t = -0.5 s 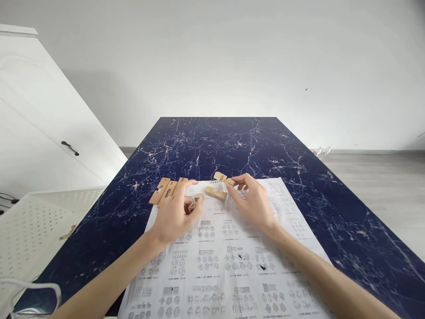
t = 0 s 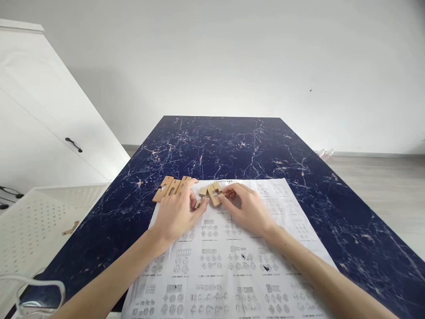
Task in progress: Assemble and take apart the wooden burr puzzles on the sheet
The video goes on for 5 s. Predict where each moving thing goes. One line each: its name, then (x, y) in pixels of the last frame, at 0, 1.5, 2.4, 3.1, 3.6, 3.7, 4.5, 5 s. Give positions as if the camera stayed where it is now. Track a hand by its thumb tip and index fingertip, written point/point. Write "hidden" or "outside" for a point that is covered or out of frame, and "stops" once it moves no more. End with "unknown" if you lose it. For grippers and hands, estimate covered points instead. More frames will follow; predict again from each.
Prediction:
flat notched wooden slat: (185, 181) (185, 181) (185, 181) (185, 181) (185, 181) (185, 181) (185, 181) (180, 200)
left hand: (207, 199)/(198, 183) (217, 226)/(211, 230) (217, 225)/(211, 230) (217, 224)/(210, 229) (216, 224)/(211, 229) (216, 224)/(211, 229) (215, 222)/(210, 227) (182, 186)/(188, 174)
right hand: (222, 196)/(222, 198) (224, 213)/(219, 222) stops

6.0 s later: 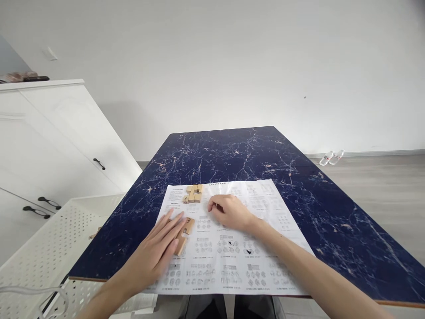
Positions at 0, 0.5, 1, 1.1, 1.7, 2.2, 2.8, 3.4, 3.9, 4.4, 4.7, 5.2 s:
flat notched wooden slat: (185, 236) (227, 221) (226, 218) (227, 217) (230, 202) (230, 191) (230, 185) (224, 186) (220, 192) (222, 198) stops
flat slotted wooden slat: hidden (219, 215) (214, 212) (212, 213) (211, 212) (214, 209) (218, 209) (203, 181) (207, 182) (211, 188) (216, 192) (217, 192)
left hand: (177, 242)/(188, 218) (224, 223)/(229, 201) (216, 207)/(223, 191) (210, 198)/(220, 190) (208, 202)/(219, 194) (222, 218)/(214, 207) (223, 216)/(217, 218) (205, 186)/(211, 182) (207, 195)/(211, 181) (208, 201)/(215, 183) (211, 206)/(219, 187) (212, 206)/(221, 189)
right hand: (217, 209)/(211, 215) (228, 191)/(224, 194) (228, 210)/(227, 204) (228, 218)/(227, 208) (227, 197)/(233, 201) (233, 179)/(231, 191) (234, 176)/(232, 187) (225, 188)/(226, 195) (220, 193)/(220, 200) (220, 198)/(217, 205) (219, 196)/(217, 204) (219, 198)/(216, 208)

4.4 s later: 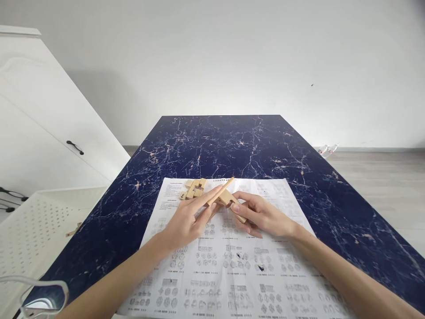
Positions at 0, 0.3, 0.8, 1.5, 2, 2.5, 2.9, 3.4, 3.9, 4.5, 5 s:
flat notched wooden slat: (232, 204) (228, 200) (230, 203) (229, 202) (241, 183) (239, 182) (241, 182) (233, 196) (231, 199) (232, 203) (229, 211)
flat slotted wooden slat: (220, 192) (226, 197) (227, 198) (227, 198) (240, 177) (239, 178) (240, 176) (235, 186) (233, 189) (234, 190) (223, 199)
flat slotted wooden slat: (215, 209) hidden hidden hidden (212, 208) (220, 206) (218, 190) (220, 191) (219, 190) (219, 190) (226, 197)
left hand: (214, 207)/(223, 184) (217, 212)/(228, 189) (218, 212)/(230, 192) (220, 213)/(232, 192) (217, 210)/(210, 204) (222, 212)/(212, 216) (210, 191)/(214, 186) (212, 194)/(220, 187) (211, 194)/(218, 185) (212, 196)/(225, 183) (215, 200)/(226, 189)
right hand: (232, 205)/(226, 212) (230, 203)/(225, 210) (230, 205)/(224, 216) (230, 203)/(229, 217) (242, 183)/(235, 191) (242, 183)/(236, 191) (243, 181)/(238, 190) (233, 192)/(234, 206) (231, 196)/(231, 208) (230, 199)/(230, 211) (227, 212)/(225, 221)

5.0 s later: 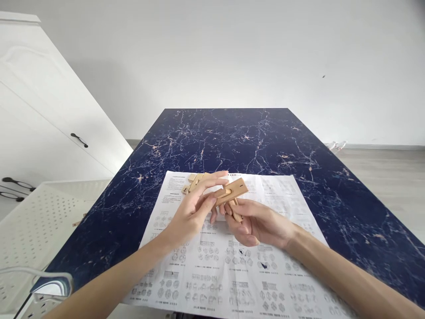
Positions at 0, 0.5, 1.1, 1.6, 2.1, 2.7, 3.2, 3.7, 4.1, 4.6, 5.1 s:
flat notched wooden slat: (234, 206) (231, 203) (231, 197) (232, 198) (233, 186) (289, 170) (293, 172) stops
flat slotted wooden slat: (228, 193) (229, 196) (228, 193) (229, 196) (229, 189) (297, 170) (303, 174) stops
flat slotted wooden slat: (231, 191) (235, 199) (235, 192) (237, 195) (240, 186) (293, 175) (295, 178) stops
notched wooden bar marked 3: (188, 188) (188, 188) (188, 188) (188, 188) (188, 188) (192, 186) (195, 184) (198, 184) (203, 184) (209, 190) (214, 200)
left hand: (218, 195)/(230, 183) (226, 200)/(231, 185) (227, 197)/(226, 200) (227, 198)/(224, 206) (221, 194)/(226, 185) (213, 189)/(218, 186) (205, 187)/(201, 172) (207, 189)/(202, 172) (210, 191)/(206, 173) (217, 200)/(215, 177) (217, 220)/(222, 178)
right hand: (231, 207)/(229, 216) (228, 226)/(228, 223) (230, 219)/(235, 217) (234, 212)/(247, 224) (233, 203)/(230, 213) (273, 165)/(277, 171) (247, 179)/(255, 189) (243, 182)/(250, 194) (242, 184)/(248, 194) (240, 184)/(247, 196) (223, 213)/(226, 184)

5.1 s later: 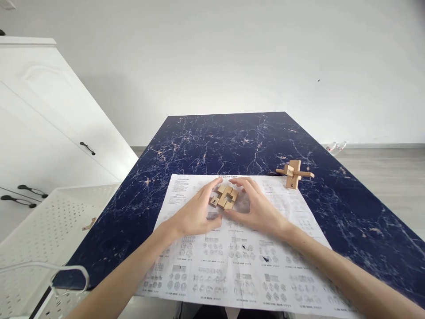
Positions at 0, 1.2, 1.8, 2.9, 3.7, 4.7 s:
notched wooden bar marked 1: hidden (230, 195) (231, 192) (219, 189) (226, 196) (210, 181)
notched wooden bar marked 3: (217, 198) (218, 182) (227, 183) (232, 178) (224, 191) (208, 177)
left hand: (221, 217)/(224, 178) (219, 184)/(218, 184) (215, 179)/(228, 205) (224, 189)/(223, 178) (233, 207)/(228, 184) (218, 182)/(212, 175)
right hand: (226, 210)/(228, 184) (232, 201)/(229, 194) (233, 198)/(230, 189) (242, 183)/(240, 174) (232, 193)/(231, 189) (227, 201)/(223, 182)

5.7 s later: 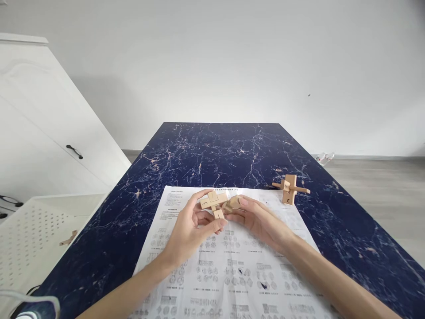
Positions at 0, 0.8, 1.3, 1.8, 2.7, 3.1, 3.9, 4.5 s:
notched wooden bar marked 1: (216, 206) (219, 210) (219, 213) (220, 217) (223, 221) (223, 223) (256, 178) (265, 178)
notched wooden bar marked 2: (231, 205) (232, 212) (226, 210) (226, 212) (226, 216) (227, 212) (256, 178) (265, 178)
notched wooden bar marked 3: (214, 200) (217, 204) (216, 207) (217, 211) (218, 215) (215, 211) (256, 178) (265, 178)
left hand: (228, 221)/(214, 193) (230, 224)/(217, 194) (229, 227)/(217, 197) (231, 234)/(220, 201) (232, 237)/(223, 200) (231, 231)/(230, 204) (214, 202)/(215, 194) (222, 207)/(221, 219)
right hand: (237, 197)/(223, 204) (235, 200)/(253, 234) (230, 202)/(225, 223) (228, 208)/(222, 222) (224, 219)/(234, 236) (229, 214)/(223, 212) (253, 183)/(248, 189) (221, 213)/(226, 225)

